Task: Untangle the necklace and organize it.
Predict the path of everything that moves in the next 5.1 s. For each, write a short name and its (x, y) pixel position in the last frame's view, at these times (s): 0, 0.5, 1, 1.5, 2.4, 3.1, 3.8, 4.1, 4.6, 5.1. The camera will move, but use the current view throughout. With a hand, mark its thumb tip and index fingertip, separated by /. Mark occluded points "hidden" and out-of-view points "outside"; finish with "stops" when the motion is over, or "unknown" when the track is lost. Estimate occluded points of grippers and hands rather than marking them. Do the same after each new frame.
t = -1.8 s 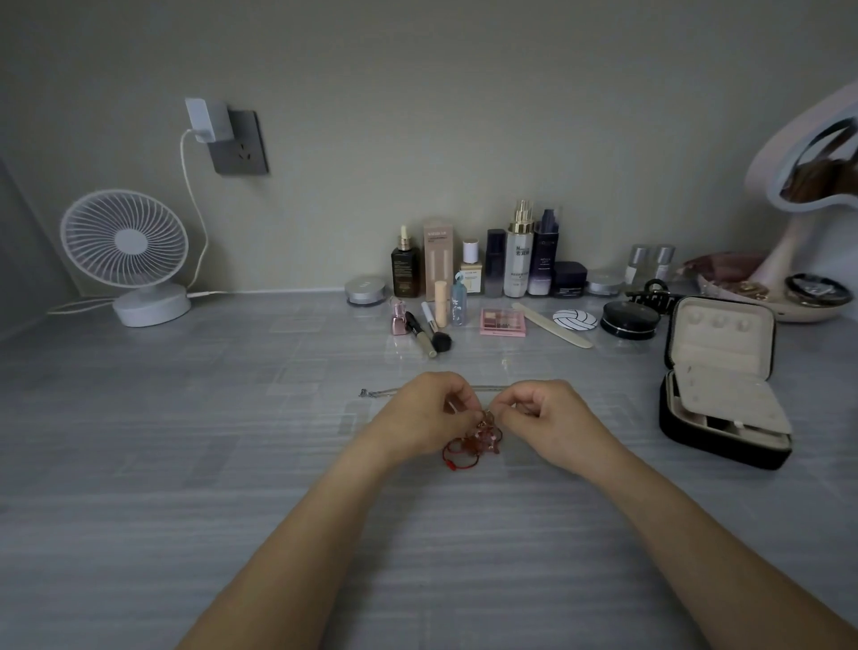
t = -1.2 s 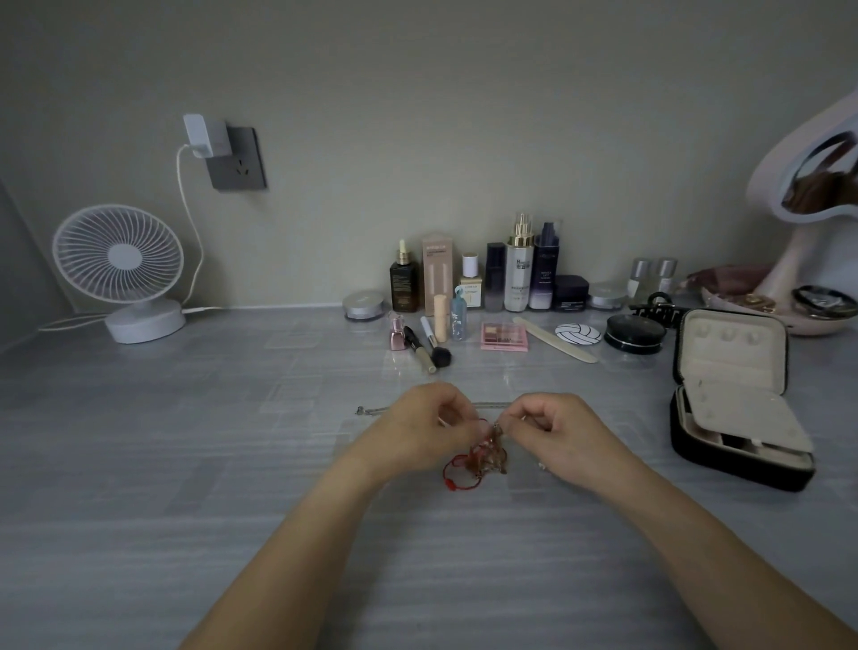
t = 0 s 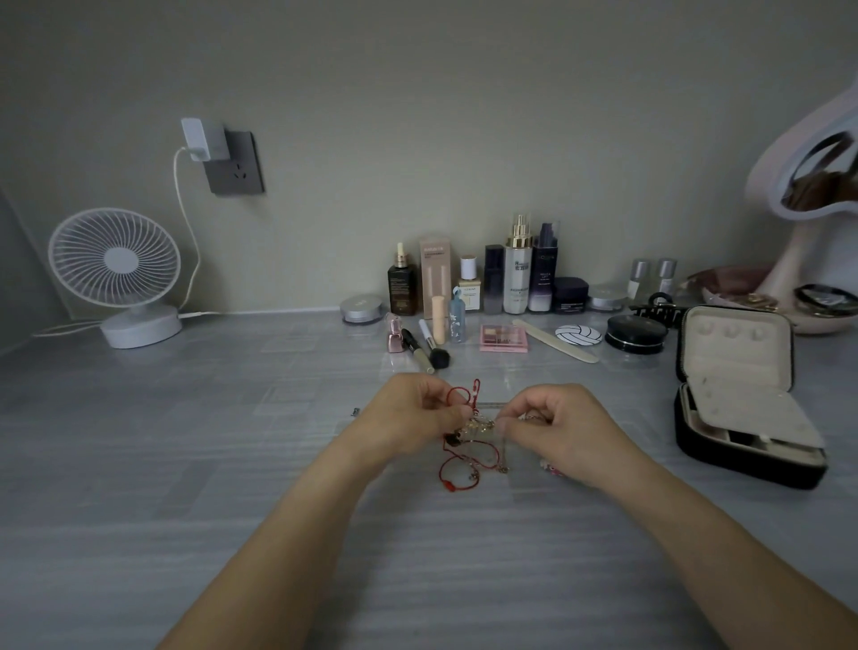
tangled bunch of red cord and chains: (471, 442) (472, 460) (470, 457) (477, 469) stops
silver necklace with pink and white pendant: (550, 468) (550, 468) (550, 468) (550, 468) (550, 468) (532, 408) (520, 372) (488, 334) (470, 298) (489, 324)
left hand: (476, 408)/(472, 407) (494, 415)/(482, 416) (467, 389)/(467, 402) (481, 444)/(492, 415) (483, 444)/(472, 455) (499, 384)/(524, 386) (465, 367)/(477, 374) (444, 375)/(445, 394) (425, 364)/(419, 371) (363, 370)/(371, 381)
right hand: (490, 422)/(494, 426) (480, 426)/(482, 431) (480, 430)/(487, 436) (490, 402)/(474, 409) (548, 419)/(549, 424) (523, 371)/(532, 360) (511, 308)/(523, 303) (506, 215)/(523, 213) (559, 146)/(578, 141) (605, 252)/(615, 252)

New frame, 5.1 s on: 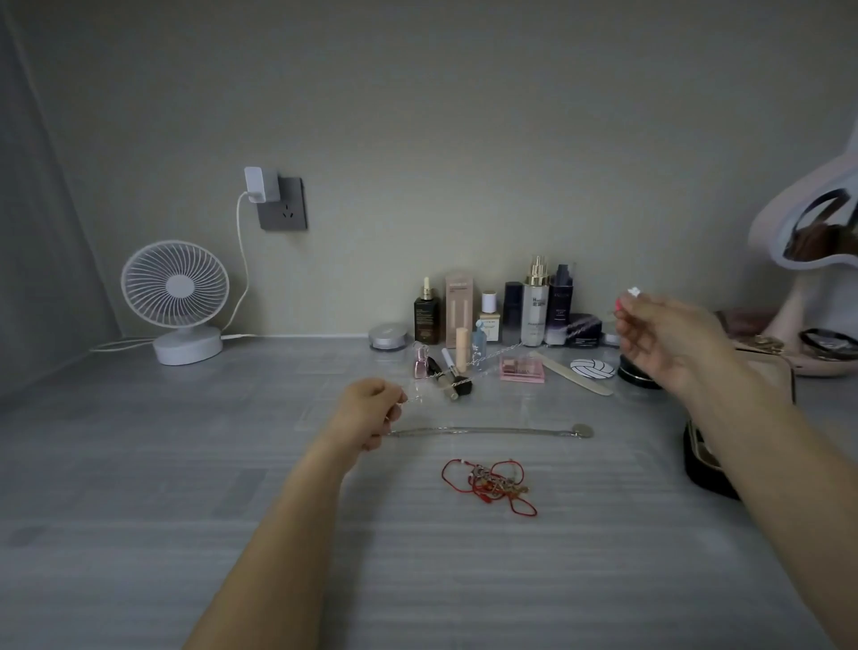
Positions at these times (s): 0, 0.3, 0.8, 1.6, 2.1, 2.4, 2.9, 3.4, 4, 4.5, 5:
tangled bunch of red cord and chains: (492, 484) (492, 484) (492, 484) (502, 466) (501, 463) (498, 464) (485, 484) (500, 486) (487, 474) (487, 487) (495, 484)
silver necklace with pink and white pendant: (516, 357) (486, 432) (496, 451) stops
left hand: (397, 393)/(405, 403) (379, 416)/(372, 429) (440, 423)/(434, 429) (489, 420)/(485, 432) (485, 419)/(496, 436) (481, 432)/(478, 446) (464, 459)/(456, 466) (502, 466)/(498, 464) (486, 422)/(484, 447) (497, 431)/(496, 460) (493, 429)/(498, 441)
right hand: (617, 296)/(626, 297) (600, 430)/(592, 436) (519, 459)/(524, 460) (519, 454)/(530, 460) (542, 442)/(546, 434) (542, 444)/(543, 434) (532, 472)/(523, 466) (503, 482)/(496, 467) (529, 458)/(526, 467) (491, 469)/(501, 468) (528, 414)/(521, 418)

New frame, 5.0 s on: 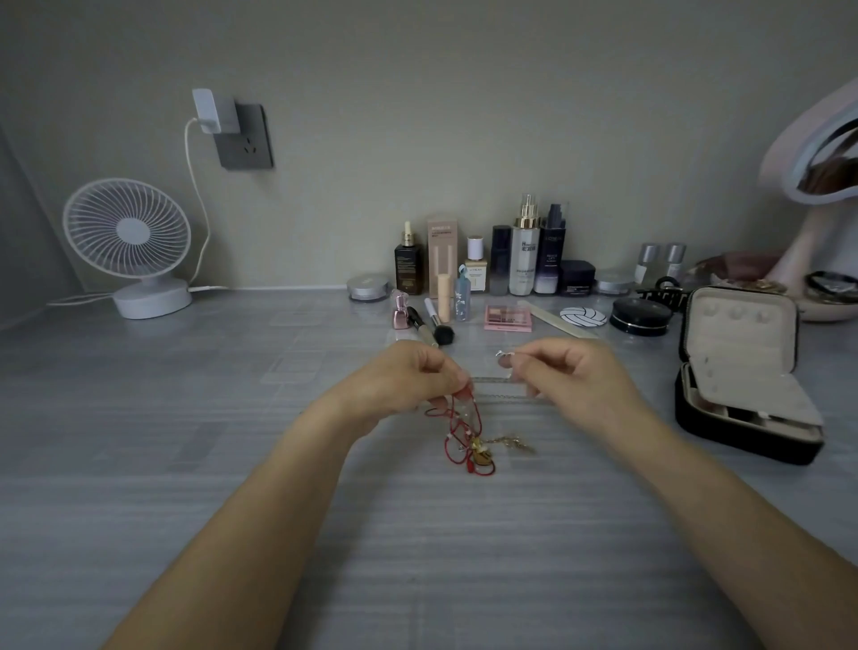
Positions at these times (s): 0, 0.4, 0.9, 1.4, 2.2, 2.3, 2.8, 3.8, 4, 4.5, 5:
tangled bunch of red cord and chains: (469, 433) (490, 430) (491, 438) (493, 457) (485, 445) (482, 442) (468, 440) (449, 440) (450, 442) (423, 403) (419, 414)
left hand: (470, 376)/(474, 388) (464, 392)/(469, 399) (509, 395)/(508, 392) (523, 430)/(533, 415) (524, 401)/(531, 402) (518, 393)/(525, 394) (504, 398)/(507, 395) (494, 401)/(496, 395) (481, 410)/(484, 409) (457, 334)/(461, 355) (486, 345)/(486, 377)
right hand: (507, 358)/(499, 362) (543, 328)/(529, 340) (528, 331)/(512, 344) (540, 317)/(523, 330) (543, 319)/(530, 334) (552, 312)/(538, 326) (544, 333)/(548, 360) (517, 374)/(534, 397) (540, 344)/(557, 365) (520, 424)/(527, 435) (490, 402)/(477, 382)

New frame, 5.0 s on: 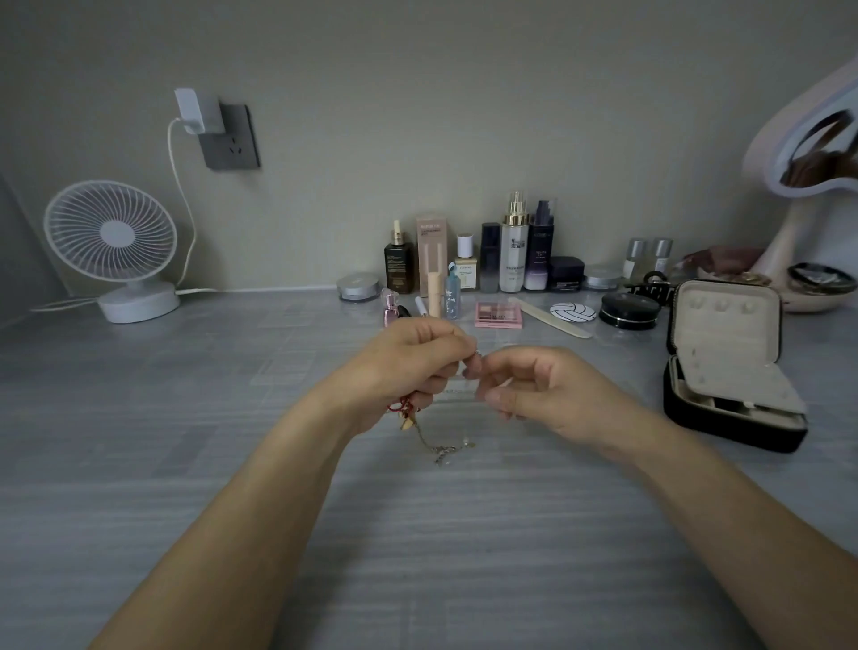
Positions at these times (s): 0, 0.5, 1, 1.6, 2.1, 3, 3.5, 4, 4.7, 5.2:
tangled bunch of red cord and chains: (409, 411) (410, 405) (414, 394) (443, 404) (449, 406) (458, 418) (486, 421) stops
left hand: (474, 341)/(474, 372) (461, 338)/(470, 363) (431, 356)/(452, 355) (471, 373)/(479, 356) (477, 369)/(486, 357) (478, 376)/(481, 370) (486, 383)/(493, 374) (483, 361)/(490, 363) (484, 358)/(481, 367) (477, 361)/(485, 355)
right hand: (480, 397)/(466, 378) (499, 365)/(502, 356) (522, 348)/(533, 358) (472, 389)/(468, 382) (477, 399)/(482, 387) (477, 389)/(478, 390) (487, 367)/(486, 375) (498, 359)/(493, 374) (482, 378)/(481, 372) (484, 377)/(484, 382)

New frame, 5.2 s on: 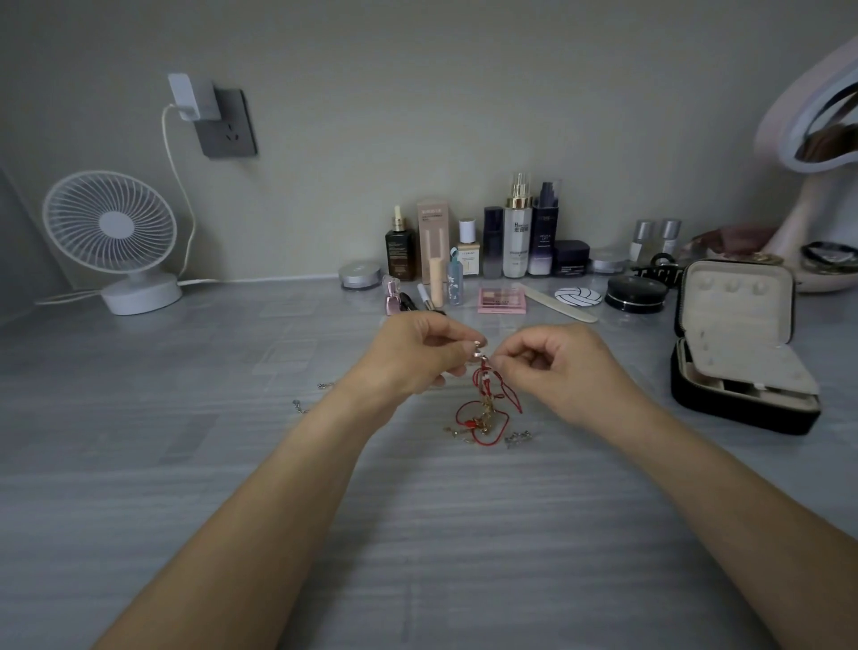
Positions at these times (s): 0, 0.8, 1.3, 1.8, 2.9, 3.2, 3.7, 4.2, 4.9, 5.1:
tangled bunch of red cord and chains: (487, 405) (484, 406) (471, 404) (480, 411) (453, 404) (451, 400) (460, 416) stops
left hand: (479, 346)/(487, 340) (456, 362)/(466, 361) (423, 361)/(459, 371) (489, 405)/(479, 390) (445, 357)/(450, 381) (436, 332)/(436, 364) (444, 351)/(436, 355) (496, 339)/(498, 351) (483, 339)/(491, 366) (473, 322)/(484, 369)
right hand: (487, 362)/(487, 367) (529, 319)/(525, 333) (542, 308)/(538, 316) (532, 305)/(527, 317) (490, 402)/(493, 408) (515, 349)/(494, 342) (514, 333)/(503, 337) (492, 350)/(492, 350) (485, 360)/(482, 354) (506, 329)/(505, 340)

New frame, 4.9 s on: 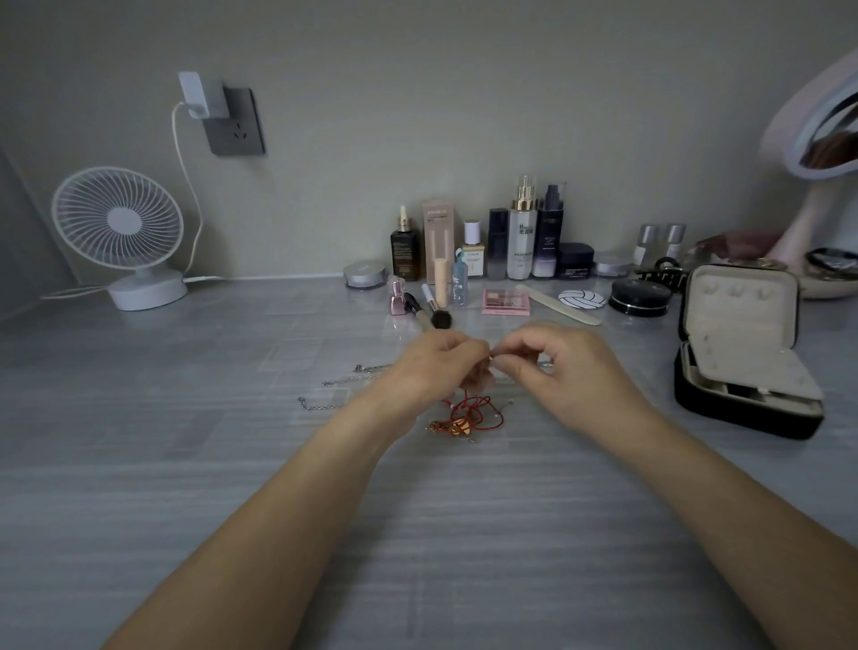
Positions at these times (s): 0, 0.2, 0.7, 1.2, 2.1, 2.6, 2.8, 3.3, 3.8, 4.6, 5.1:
tangled bunch of red cord and chains: (466, 414) (462, 413) (459, 401) (479, 399) (461, 405) (456, 413) (458, 414) (468, 412) (456, 404) (442, 402) (445, 418)
left hand: (489, 339)/(497, 366) (479, 322)/(490, 369) (480, 357)/(489, 354) (487, 367)/(495, 360) (473, 370)/(483, 376) (464, 382)/(478, 385) (473, 381)/(482, 388) (482, 378)/(492, 387) (477, 367)/(476, 388) (477, 366)/(464, 390) (463, 388)/(462, 400)
right hand: (490, 360)/(488, 354) (512, 330)/(511, 341) (514, 265)/(508, 283) (507, 224)/(493, 245) (523, 412)/(525, 411) (533, 354)/(525, 366) (509, 397)/(526, 412) (499, 397)/(503, 397) (514, 368)/(518, 378) (526, 354)/(560, 380) (520, 363)/(520, 373)

